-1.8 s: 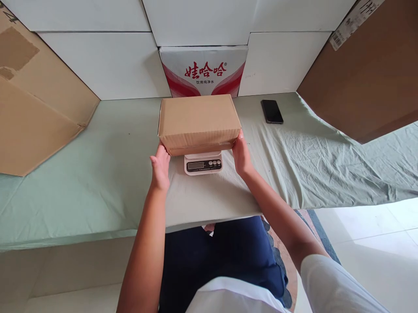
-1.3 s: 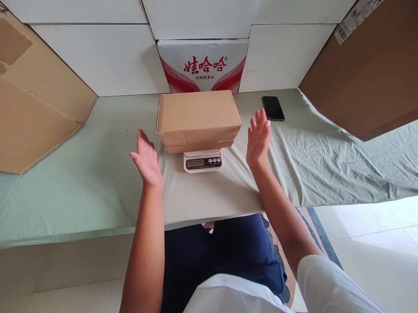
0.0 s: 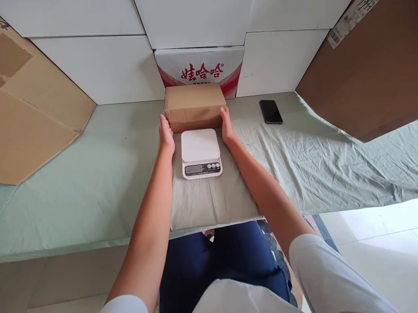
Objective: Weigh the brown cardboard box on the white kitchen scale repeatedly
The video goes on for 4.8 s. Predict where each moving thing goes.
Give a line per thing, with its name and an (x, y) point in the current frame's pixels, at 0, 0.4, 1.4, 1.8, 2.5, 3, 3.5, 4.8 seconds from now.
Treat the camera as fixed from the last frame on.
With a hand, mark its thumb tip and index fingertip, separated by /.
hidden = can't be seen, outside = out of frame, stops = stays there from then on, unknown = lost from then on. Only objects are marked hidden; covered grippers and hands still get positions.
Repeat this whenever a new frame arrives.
small brown cardboard box: (195, 107) (196, 106) (199, 114) (200, 127) (199, 128) (199, 128) (199, 128) (194, 108)
left hand: (158, 113)/(174, 111) (158, 116)/(172, 112) (148, 164)/(168, 133) (155, 168)/(172, 140) (158, 166)/(172, 140) (145, 168)/(149, 139) (159, 167)/(167, 139) (165, 118)/(172, 113)
right hand: (222, 107)/(218, 99) (228, 109)/(221, 103) (235, 138)/(235, 113) (232, 150)/(235, 124) (228, 150)/(232, 125) (256, 133)/(254, 116) (233, 145)/(233, 122) (217, 110)/(219, 100)

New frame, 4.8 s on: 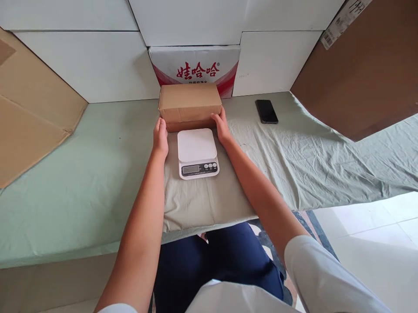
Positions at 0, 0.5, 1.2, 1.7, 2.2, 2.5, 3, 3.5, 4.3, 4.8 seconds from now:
small brown cardboard box: (190, 107) (189, 106) (180, 94) (192, 129) (191, 128) (192, 128) (191, 128) (192, 126) (191, 104) (192, 106)
right hand: (213, 110)/(215, 99) (212, 115)/(215, 104) (213, 118)/(217, 94) (222, 154)/(224, 129) (221, 154)/(227, 126) (221, 152)/(226, 126) (235, 144)/(242, 123) (223, 151)/(223, 129) (211, 117)/(215, 105) (220, 109)/(228, 100)

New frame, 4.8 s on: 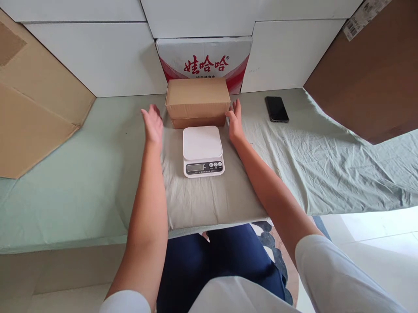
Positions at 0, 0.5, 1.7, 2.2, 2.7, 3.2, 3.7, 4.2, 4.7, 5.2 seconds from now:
small brown cardboard box: (198, 103) (195, 93) (203, 126) (204, 126) (204, 127) (201, 103) (198, 100) (197, 104) (197, 104) (199, 101)
left hand: (133, 109)/(153, 101) (157, 110)/(168, 100) (154, 160)/(167, 135) (153, 158)/(165, 134) (158, 158)/(171, 135) (151, 135)/(170, 117) (163, 114)/(174, 109) (139, 113)/(150, 108) (163, 111)/(174, 111) (160, 126)/(170, 114)
right hand: (227, 107)/(235, 97) (217, 105)/(225, 89) (237, 147)/(245, 121) (238, 143)/(240, 121) (235, 144)/(235, 124) (239, 125)/(237, 99) (224, 106)/(222, 94) (234, 105)/(238, 96) (218, 114)/(219, 101) (227, 120)/(231, 99)

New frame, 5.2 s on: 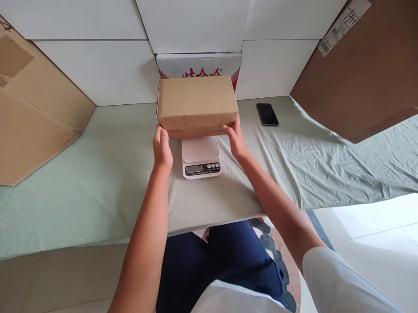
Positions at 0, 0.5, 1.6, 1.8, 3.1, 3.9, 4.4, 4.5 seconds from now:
small brown cardboard box: (197, 107) (198, 129) (198, 129) (198, 129) (197, 129) (198, 129) (194, 97) (194, 100)
left hand: (161, 130)/(169, 120) (160, 157)/(167, 139) (148, 154)/(156, 135) (149, 153)/(158, 136) (152, 157)/(160, 136) (165, 157)/(168, 140) (167, 115)/(168, 109) (169, 117)/(169, 112)
right hand: (223, 124)/(226, 104) (228, 145)/(227, 127) (241, 136)/(241, 124) (242, 136)/(240, 124) (237, 138)/(234, 122) (231, 140)/(228, 123) (221, 106)/(226, 89) (216, 106)/(223, 91)

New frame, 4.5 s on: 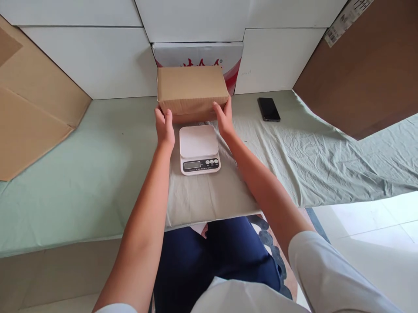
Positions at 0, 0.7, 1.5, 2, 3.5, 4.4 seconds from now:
small brown cardboard box: (193, 94) (194, 103) (194, 104) (193, 99) (196, 123) (196, 123)
left hand: (167, 111)/(167, 106) (163, 113)/(156, 102) (161, 116)/(168, 109) unknown
right hand: (216, 99)/(223, 84) (226, 105)/(231, 95) (218, 109)/(219, 100) (214, 110)/(219, 95) (223, 144)/(229, 121) (233, 138)/(239, 120)

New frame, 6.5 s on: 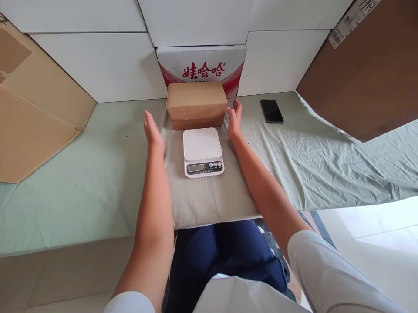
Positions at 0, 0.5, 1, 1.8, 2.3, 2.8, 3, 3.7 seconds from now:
small brown cardboard box: (197, 105) (196, 105) (193, 100) (200, 124) stops
left hand: (143, 113)/(147, 109) (165, 112)/(174, 109) (164, 116)/(173, 112) (167, 156)/(170, 139) (167, 156)/(170, 139) (139, 159)/(144, 136) (141, 159)/(146, 136) (152, 155)/(156, 136)
right hand: (229, 106)/(232, 100) (217, 110)/(217, 101) (218, 111)/(219, 97) (231, 145)/(231, 122) (231, 143)/(231, 123) (269, 128)/(265, 116) (256, 130)/(251, 121) (250, 133)/(239, 121)

